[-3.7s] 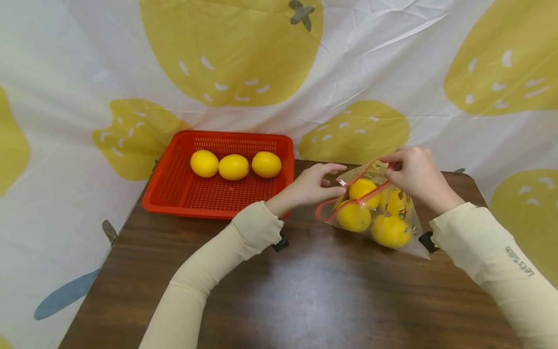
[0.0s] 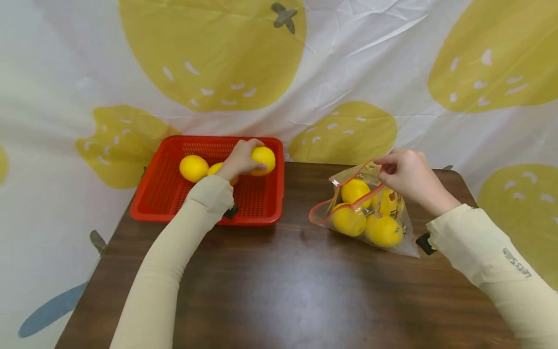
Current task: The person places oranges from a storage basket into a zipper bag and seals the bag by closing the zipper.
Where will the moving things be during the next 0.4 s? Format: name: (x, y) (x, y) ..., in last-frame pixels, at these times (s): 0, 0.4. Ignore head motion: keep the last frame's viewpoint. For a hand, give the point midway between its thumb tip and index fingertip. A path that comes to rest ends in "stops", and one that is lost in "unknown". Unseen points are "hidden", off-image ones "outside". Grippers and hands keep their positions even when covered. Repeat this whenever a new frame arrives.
yellow orange: (261, 161) (277, 165)
left hand: (269, 157) (284, 162)

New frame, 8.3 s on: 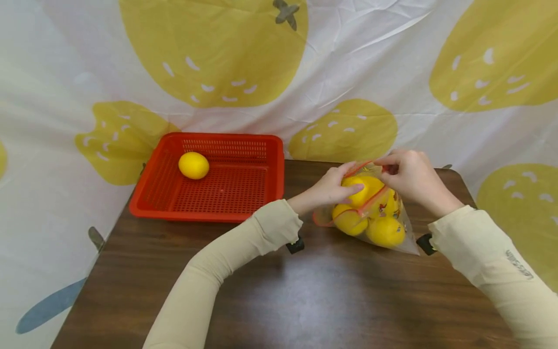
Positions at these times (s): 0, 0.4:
yellow orange: (356, 190) (341, 206)
left hand: (359, 173) (337, 161)

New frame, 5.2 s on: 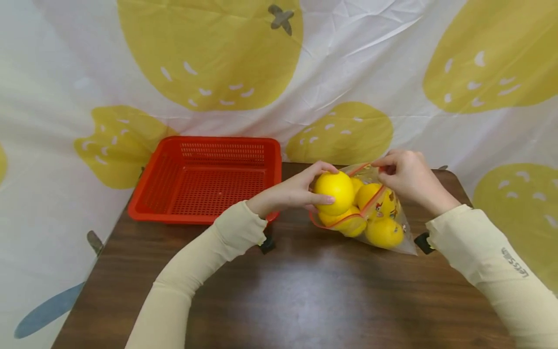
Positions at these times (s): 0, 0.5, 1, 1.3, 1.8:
yellow orange: (332, 216) (332, 216) (332, 216) (332, 216) (356, 231)
yellow orange: (334, 192) (355, 194) (345, 187) (345, 187) (342, 198)
left hand: (335, 185) (359, 187) (338, 174) (330, 188) (332, 192)
right hand: (373, 169) (372, 171) (373, 174) (373, 175) (388, 170)

